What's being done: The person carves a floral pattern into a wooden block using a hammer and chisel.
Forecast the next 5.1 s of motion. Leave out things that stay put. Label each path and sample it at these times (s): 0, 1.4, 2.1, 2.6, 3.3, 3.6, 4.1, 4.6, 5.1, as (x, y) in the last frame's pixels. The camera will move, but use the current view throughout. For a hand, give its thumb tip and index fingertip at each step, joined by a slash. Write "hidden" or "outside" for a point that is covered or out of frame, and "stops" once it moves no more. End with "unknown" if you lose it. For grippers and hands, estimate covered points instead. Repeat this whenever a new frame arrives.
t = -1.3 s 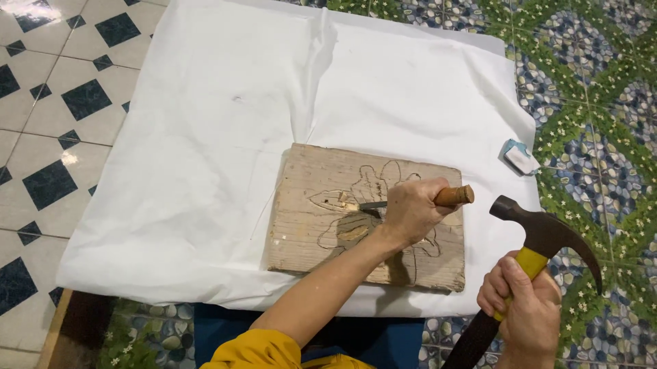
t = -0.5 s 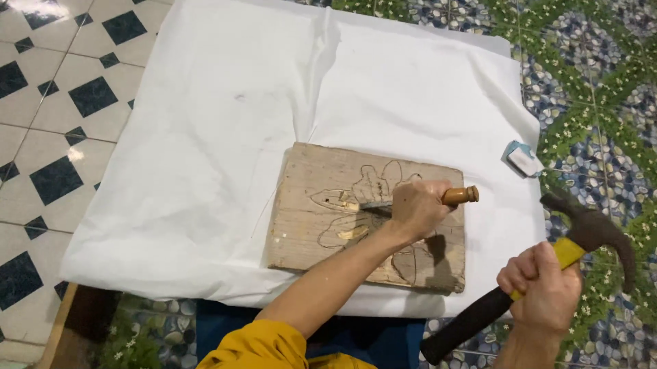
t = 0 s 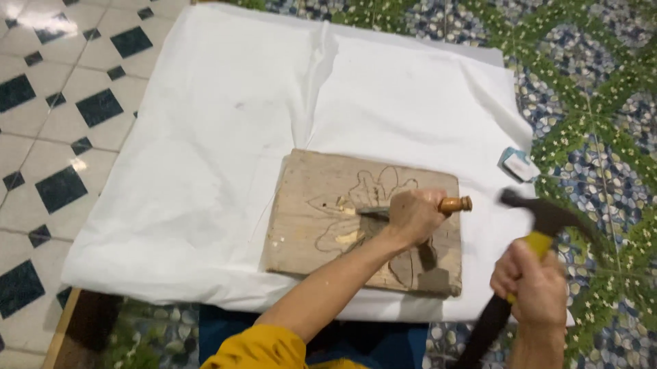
claw hammer with yellow and black handle: (535, 247) (518, 268) (514, 273) (518, 270) (507, 273) (509, 270) (502, 270) (467, 267) (445, 252)
chisel with wooden handle: (416, 208) (428, 218) (425, 215) (417, 215) (412, 219) (411, 210) (337, 177) (320, 182) (321, 190)
left hand: (437, 203)/(438, 212) (457, 209)/(459, 224) (472, 214)/(453, 218) (454, 208)/(441, 219) (428, 211)/(432, 226) (444, 203)/(435, 217) (359, 161)/(361, 165) (335, 167)/(331, 172) (334, 183)/(333, 175)
right hand: (506, 244)/(513, 258) (499, 261)/(504, 279) (495, 265)/(493, 279) (495, 259)/(495, 275) (492, 266)/(496, 282) (490, 267)/(495, 286) (480, 262)/(486, 276) (449, 261)/(453, 270) (434, 250)/(424, 248)

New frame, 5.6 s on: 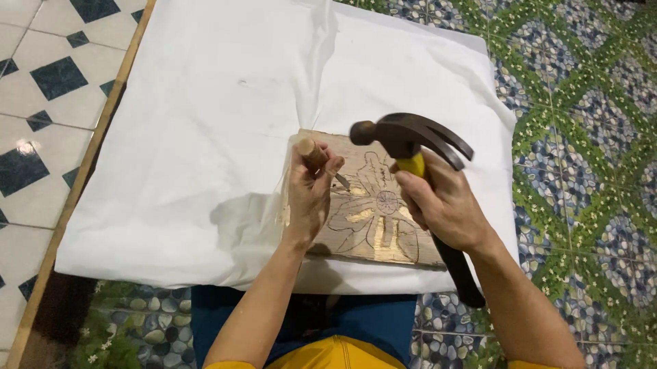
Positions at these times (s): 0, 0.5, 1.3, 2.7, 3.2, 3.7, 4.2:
claw hammer with yellow and black handle: (415, 172) (386, 138) (355, 145) (367, 147) (359, 146) (322, 141) (328, 137)
chisel with wooden handle: (321, 165) (338, 164) (318, 158) (326, 158) (310, 157) (305, 164) (307, 174)
left hand: (338, 156)/(325, 149) (353, 165)/(346, 157) (331, 162)/(326, 163) (338, 165)/(335, 164) (323, 161)/(317, 156) (320, 166)/(316, 159) (319, 172)/(321, 168)
right hand: (397, 171)/(393, 184) (368, 148)/(362, 143) (332, 154)/(341, 148) (357, 156)/(351, 147) (345, 161)/(344, 149) (310, 149)/(313, 140) (309, 136)/(313, 138)

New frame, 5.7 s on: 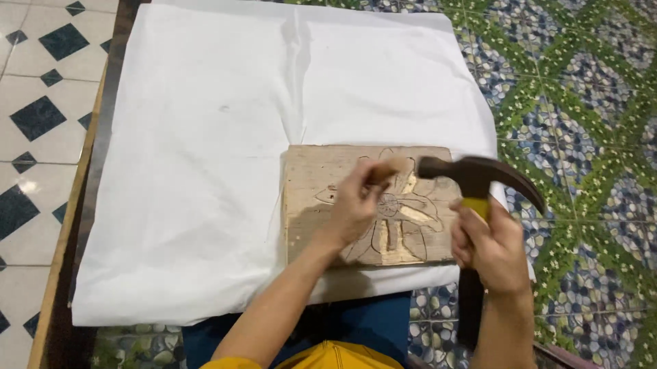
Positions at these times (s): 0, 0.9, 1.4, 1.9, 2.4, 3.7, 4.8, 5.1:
claw hammer with yellow and black handle: (474, 212) (519, 243) (500, 238) (491, 241) (477, 232) (432, 224) (292, 172) (309, 171)
chisel with wooden handle: (372, 179) (407, 192) (406, 195) (403, 198) (395, 194) (312, 175) (288, 185) (290, 184)
left hand: (385, 187)/(389, 173) (413, 199)/(428, 183) (413, 201)/(424, 184) (412, 199)/(424, 181) (401, 193)/(415, 174) (325, 171)/(322, 169) (308, 172)/(309, 160) (313, 177)/(313, 168)
right hand: (464, 210)/(452, 211) (513, 238)/(498, 238) (497, 235)/(487, 240) (483, 235)/(479, 243) (466, 230)/(466, 240) (421, 220)/(417, 230) (265, 184)/(277, 180) (292, 176)/(294, 172)

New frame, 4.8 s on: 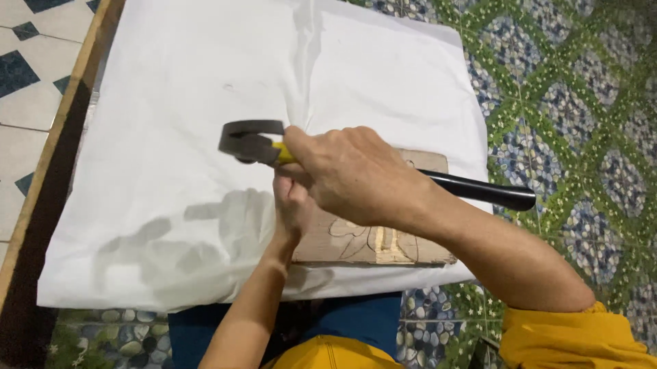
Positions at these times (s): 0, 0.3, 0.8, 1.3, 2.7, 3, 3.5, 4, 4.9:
claw hammer with yellow and black handle: (318, 159) (334, 160) (323, 159) (322, 160) (339, 154) (336, 162) (295, 145) (299, 151) (354, 160)
chisel with wooden handle: (296, 173) (299, 173) (294, 172) (296, 175) (306, 171) (301, 177) hidden hidden (309, 170)
left hand: (318, 163)/(319, 150) (324, 167)/(323, 159) (307, 165)/(314, 158) (312, 172)/(315, 161) (318, 183)/(320, 179) (311, 180)/(316, 178) (305, 182)/(298, 171) (297, 170)/(292, 157) (329, 168)/(325, 175)
right hand: (290, 168)/(300, 166) (317, 163)/(317, 160) (302, 166)/(307, 160) (298, 176)/(305, 159) (338, 162)/(332, 155) (320, 165)/(318, 163) (281, 160)/(286, 152) (286, 149)/(290, 156) (332, 158)/(341, 158)

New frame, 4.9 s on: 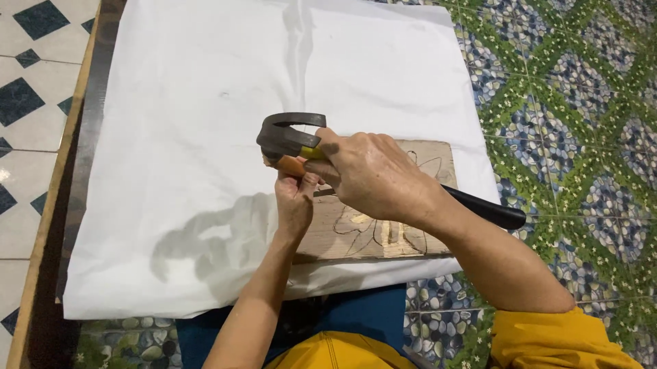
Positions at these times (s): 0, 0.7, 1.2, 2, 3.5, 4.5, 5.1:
claw hammer with yellow and black handle: (335, 161) (316, 166) (307, 173) (320, 160) (343, 183) (323, 173) (302, 171)
chisel with wooden handle: (299, 172) (302, 185) (298, 188) (285, 173) (312, 198) (303, 190) hidden
left hand: (319, 169)/(315, 176) (319, 179)/(323, 178) (317, 188)/(313, 167) (301, 171)/(296, 162) (327, 197)/(325, 200) (317, 195)/(319, 184) (318, 190)/(315, 177)
right hand: (310, 161)/(322, 160) (309, 172)/(304, 163) (290, 184)/(298, 180) (304, 173)/(307, 167) (318, 197)/(315, 188) (298, 180)/(302, 173) (283, 173)/(283, 173)

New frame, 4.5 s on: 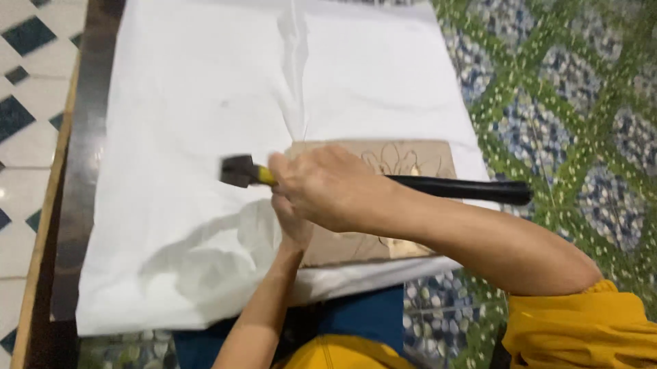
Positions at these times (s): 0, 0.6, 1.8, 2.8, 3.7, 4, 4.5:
claw hammer with yellow and black handle: (306, 178) (283, 178) (466, 215) (512, 259) (449, 247) (440, 242) (351, 179)
chisel with wooden handle: (293, 195) hidden (345, 172) (409, 202) (315, 177) (312, 184) (307, 187)
left hand: (307, 199)/(309, 187) (308, 193)/(305, 181) (359, 164)/(354, 163) (429, 214)/(432, 192) (334, 158)/(328, 177) (336, 171)/(329, 184) (331, 170)/(329, 184)
right hand: (280, 187)/(285, 179) (264, 181)/(265, 180) (455, 211)/(446, 217) (506, 251)/(492, 258) (442, 244)/(431, 250) (429, 238)/(427, 249) (329, 195)/(324, 189)

